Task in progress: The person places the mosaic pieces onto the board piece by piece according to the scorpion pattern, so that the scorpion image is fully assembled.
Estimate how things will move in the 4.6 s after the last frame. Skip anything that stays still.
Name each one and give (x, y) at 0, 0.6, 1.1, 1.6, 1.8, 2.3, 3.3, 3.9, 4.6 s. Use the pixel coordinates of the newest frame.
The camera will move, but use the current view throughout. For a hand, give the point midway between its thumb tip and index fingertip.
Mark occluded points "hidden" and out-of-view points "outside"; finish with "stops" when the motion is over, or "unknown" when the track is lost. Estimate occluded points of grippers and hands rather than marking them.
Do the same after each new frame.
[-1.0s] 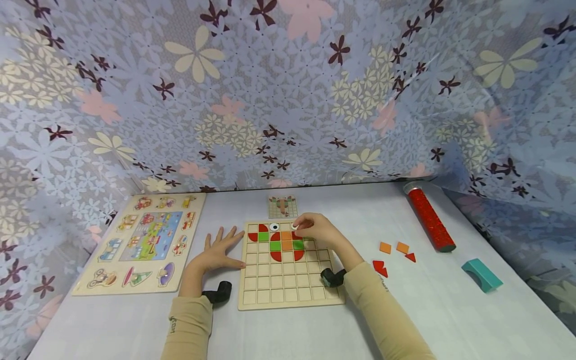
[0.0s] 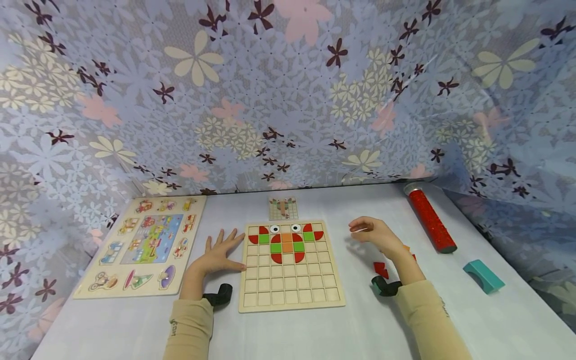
orange square tile: (386, 248) (386, 248) (385, 247) (361, 235) (348, 233) (312, 230) (288, 257) stops
right hand: (357, 230) (383, 245) (384, 244) (363, 229) (352, 228) (317, 225) (295, 252) (295, 250) (329, 230)

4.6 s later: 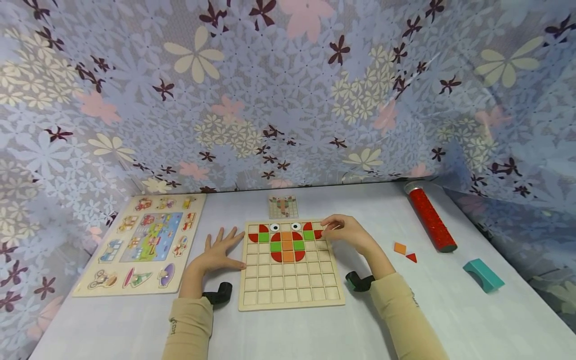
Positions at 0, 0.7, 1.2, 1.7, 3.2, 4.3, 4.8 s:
orange square tile: (400, 248) (400, 248) (400, 248) (400, 246) (301, 245) (289, 267) (288, 267)
right hand: (329, 229) (380, 231) (400, 242) (400, 244) (308, 242) (301, 264) (308, 250)

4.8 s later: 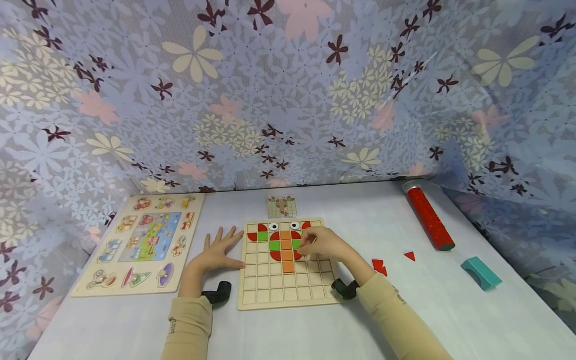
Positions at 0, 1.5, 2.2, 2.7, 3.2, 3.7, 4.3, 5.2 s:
red quarter-circle tile: (378, 264) (377, 262) (335, 248) (293, 276) (289, 280) stops
right hand: (307, 249) (379, 261) (337, 249) (299, 271) (295, 276) (299, 274) (329, 253) (380, 269)

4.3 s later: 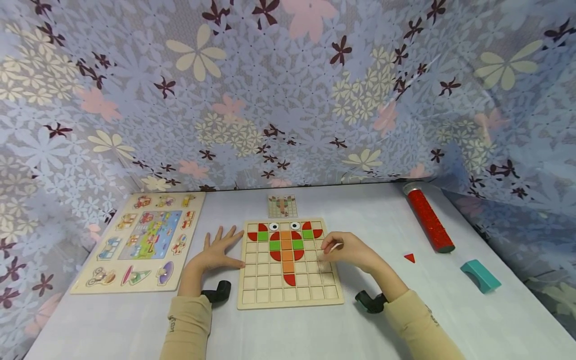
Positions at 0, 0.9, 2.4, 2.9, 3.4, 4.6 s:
red triangle tile: (381, 272) (380, 271) (321, 246) (312, 250) (303, 262) (301, 269)
right hand: (329, 254) (380, 270) (325, 235) (317, 241) (309, 256) (306, 264)

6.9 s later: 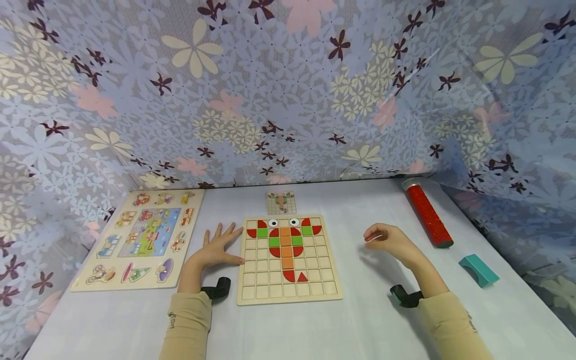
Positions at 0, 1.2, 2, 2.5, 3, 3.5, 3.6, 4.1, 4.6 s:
red triangle tile: hidden (409, 249) (338, 238) (322, 247) (311, 264) (304, 284) stops
right hand: (370, 240) (408, 252) (339, 233) (327, 244) (318, 264) (312, 282) stops

